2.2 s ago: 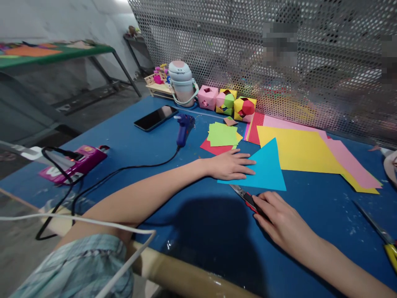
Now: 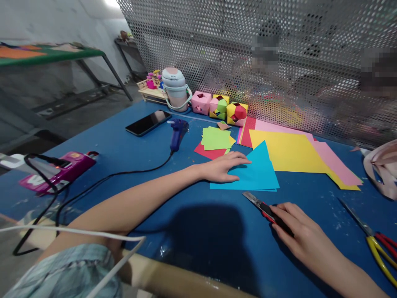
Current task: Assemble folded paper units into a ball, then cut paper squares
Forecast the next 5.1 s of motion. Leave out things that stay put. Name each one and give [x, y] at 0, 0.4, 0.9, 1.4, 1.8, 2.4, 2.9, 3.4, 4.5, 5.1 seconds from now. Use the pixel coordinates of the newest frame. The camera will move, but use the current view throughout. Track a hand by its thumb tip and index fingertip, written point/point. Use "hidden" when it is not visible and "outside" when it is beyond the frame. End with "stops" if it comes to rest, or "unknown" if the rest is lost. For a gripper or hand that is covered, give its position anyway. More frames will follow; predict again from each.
red and black utility knife: [265, 209] [279, 210] [276, 214] [248, 207] [238, 207] [234, 205] [233, 207] [229, 209] [327, 212] [327, 212]
blue paper sheet: [256, 169] [252, 171] [255, 174] [255, 174] [257, 175] [257, 176] [258, 176] [257, 177] [254, 180] [259, 183]
left hand: [240, 180]/[252, 164] [231, 172]/[252, 162] [231, 165]/[247, 149] [233, 165]/[249, 150] [240, 180]/[249, 176] [240, 181]/[248, 178] [240, 181]/[249, 178] [240, 181]/[249, 179] [237, 168]/[253, 168] [245, 178]/[253, 172]
right hand: [276, 223]/[267, 210] [289, 225]/[281, 211] [290, 230]/[281, 215] [256, 218]/[248, 206] [247, 219]/[240, 207] [245, 219]/[237, 208] [242, 220]/[234, 209] [239, 221]/[230, 208] [299, 188]/[298, 174] unknown

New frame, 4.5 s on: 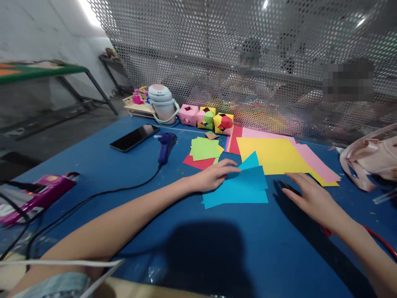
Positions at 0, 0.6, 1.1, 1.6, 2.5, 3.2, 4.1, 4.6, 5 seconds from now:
blue paper sheet: [243, 185] [247, 188] [249, 183] [250, 182] [245, 176] [244, 188] [241, 188] [245, 188] [242, 186]
narrow blue paper strip: [242, 184] hidden hidden [315, 162] stops
left hand: [226, 175]/[241, 173] [233, 184]/[241, 178] [236, 212]/[243, 193] [235, 204]/[244, 190] [221, 169]/[217, 168] [229, 162]/[219, 147] [221, 158]/[218, 155] [241, 209]/[245, 195] [240, 203]/[245, 189]

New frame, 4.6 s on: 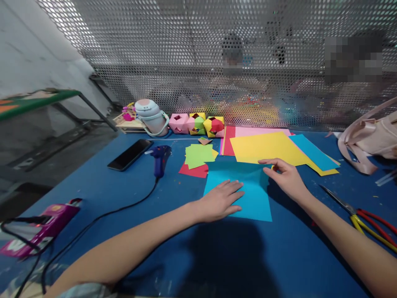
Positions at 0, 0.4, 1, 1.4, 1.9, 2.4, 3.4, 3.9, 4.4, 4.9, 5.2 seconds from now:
left hand: [241, 210]/[244, 195] [239, 204]/[243, 188] [222, 205]/[224, 204] [209, 200]/[210, 202] [211, 199]/[211, 202] [210, 200]/[211, 204] [210, 200]/[210, 203] [209, 200]/[210, 204] [206, 199]/[205, 205] [205, 200]/[204, 208] [203, 202]/[203, 208]
right hand: [264, 169]/[264, 168] [265, 189]/[257, 188] [265, 202]/[258, 200] [266, 201]/[262, 200] [269, 204]/[262, 202] [270, 201]/[262, 198] [272, 203]/[265, 202] [274, 203]/[266, 203] [278, 204]/[267, 203] stops

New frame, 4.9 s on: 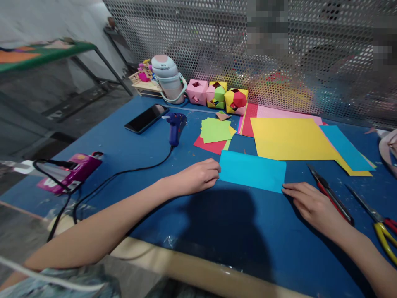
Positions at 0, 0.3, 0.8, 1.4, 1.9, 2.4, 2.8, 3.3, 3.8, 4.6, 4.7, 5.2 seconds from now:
left hand: [219, 177]/[216, 184] [216, 178]/[215, 184] [216, 180]/[215, 187] [242, 201]/[238, 188] [265, 216]/[259, 185] [267, 220]/[258, 186] [269, 223]/[266, 187] [270, 222]/[268, 186] [271, 222]/[267, 186] [271, 220]/[268, 185] stops
right hand: [293, 196]/[281, 192] [293, 196]/[280, 192] [292, 195]/[280, 193] [292, 195]/[280, 194] [288, 197]/[278, 194] [256, 179]/[244, 176] [236, 170]/[220, 165] [233, 173]/[219, 159] [228, 175]/[219, 154] [285, 184]/[277, 158] [280, 186]/[271, 160] [237, 172]/[228, 154]

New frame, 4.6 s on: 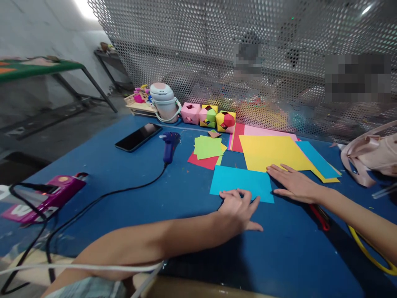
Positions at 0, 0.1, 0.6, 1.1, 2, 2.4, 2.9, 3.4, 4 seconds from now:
blue paper sheet: [242, 184] [242, 183] [241, 186] [242, 185] [243, 180] [247, 175] [245, 168] [244, 180] [243, 182]
left hand: [263, 231]/[258, 196] [264, 231]/[258, 196] [266, 230]/[259, 196] [265, 230]/[259, 196] [256, 205]/[249, 187] [242, 170]/[238, 172] [224, 166]/[222, 169] [210, 185]/[205, 189] [230, 188]/[232, 169]
right hand: [273, 194]/[263, 171] [268, 196]/[258, 172] [229, 186]/[220, 168] [232, 185]/[224, 166] [257, 174]/[257, 175] [256, 172]/[257, 172] [269, 170]/[265, 170] [273, 196]/[267, 193] [274, 200]/[258, 193]

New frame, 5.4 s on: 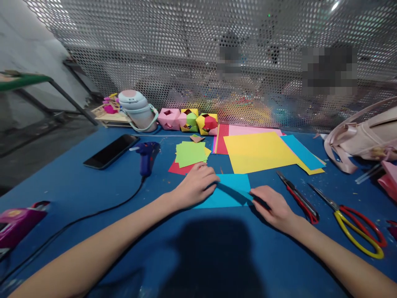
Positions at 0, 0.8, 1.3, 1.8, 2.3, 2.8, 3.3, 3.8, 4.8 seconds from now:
red and black utility knife: [299, 198] [299, 190] [268, 194] [263, 199] [264, 199] [266, 190] [264, 192] [265, 199] [264, 199]
blue paper sheet: [225, 191] [221, 194] [213, 189] [214, 188] [210, 190] [211, 190] [211, 187] [212, 189] [208, 188]
left hand: [217, 183]/[220, 181] [201, 191]/[204, 192] [199, 185]/[200, 186] [206, 186]/[214, 176] [215, 209]/[224, 202] [218, 209]/[223, 186] [219, 210]/[220, 178] [219, 209]/[221, 177] [224, 207]/[231, 202]
right hand: [258, 201]/[250, 191] [305, 200]/[302, 188] [279, 203]/[272, 193] [273, 204]/[265, 195] [276, 204]/[268, 197] [275, 197]/[270, 189] [276, 200]/[268, 191] [278, 205]/[270, 197] [277, 203]/[269, 197]

